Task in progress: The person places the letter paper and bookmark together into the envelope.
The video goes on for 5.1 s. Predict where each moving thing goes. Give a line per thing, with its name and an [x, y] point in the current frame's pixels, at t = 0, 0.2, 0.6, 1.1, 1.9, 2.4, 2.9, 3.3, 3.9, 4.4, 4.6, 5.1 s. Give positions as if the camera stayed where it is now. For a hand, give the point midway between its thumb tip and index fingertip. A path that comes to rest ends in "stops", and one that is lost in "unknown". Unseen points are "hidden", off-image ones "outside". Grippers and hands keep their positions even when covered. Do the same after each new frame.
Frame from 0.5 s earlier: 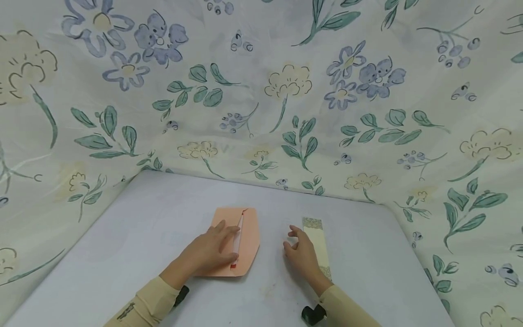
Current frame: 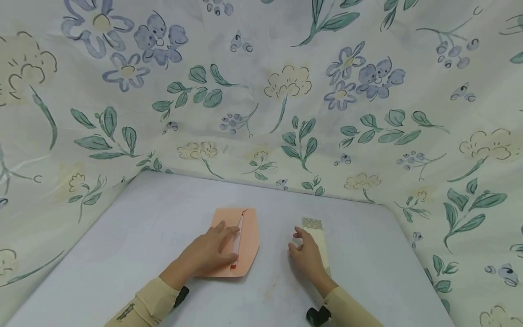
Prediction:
right hand: [279, 234] [281, 235] [284, 235] [287, 236] [301, 236] [305, 240] [306, 239] [306, 240] [305, 240] stops

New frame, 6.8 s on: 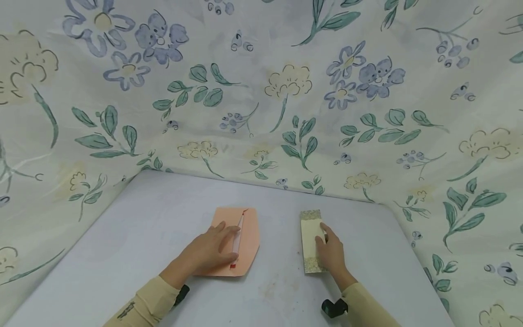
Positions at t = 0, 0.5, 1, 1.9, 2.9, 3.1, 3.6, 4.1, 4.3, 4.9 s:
cream bookmark with patterned ends: [311, 241] [311, 241] [310, 240] [307, 240] [304, 239] [304, 239] [301, 239] [300, 240] stops
right hand: [305, 229] [304, 229] [304, 229] [301, 228] [297, 227] [297, 227] [295, 227] [293, 227] stops

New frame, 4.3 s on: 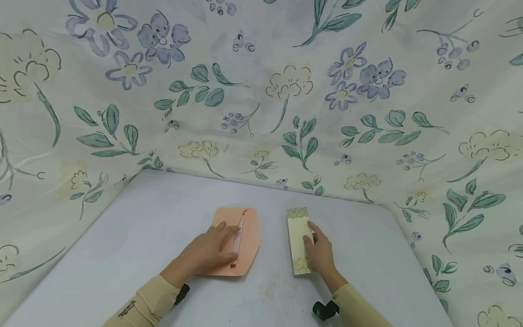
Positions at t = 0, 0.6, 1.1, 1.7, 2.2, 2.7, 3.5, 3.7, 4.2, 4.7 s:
cream bookmark with patterned ends: [300, 240] [297, 241] [293, 240] [290, 241] [289, 241] [286, 242] [281, 243] [280, 243] [276, 243] [273, 244]
right hand: [293, 227] [290, 227] [287, 227] [284, 228] [282, 228] [279, 228] [274, 228] [273, 229] [268, 228] [266, 229]

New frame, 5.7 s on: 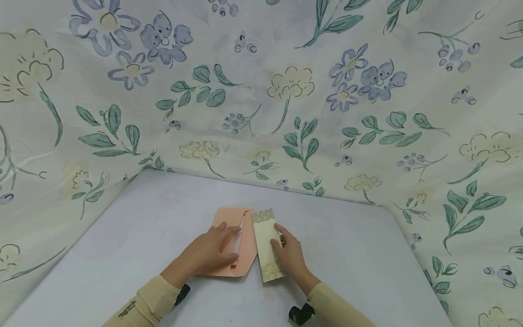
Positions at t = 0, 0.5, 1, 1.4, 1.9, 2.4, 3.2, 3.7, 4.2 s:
cream bookmark with patterned ends: [267, 244] [264, 244] [262, 243] [261, 241] [259, 241] [257, 241] [254, 243] [252, 243] [248, 243]
right hand: [260, 230] [257, 229] [256, 228] [255, 227] [251, 228] [250, 231] [246, 233] [244, 234] [240, 234]

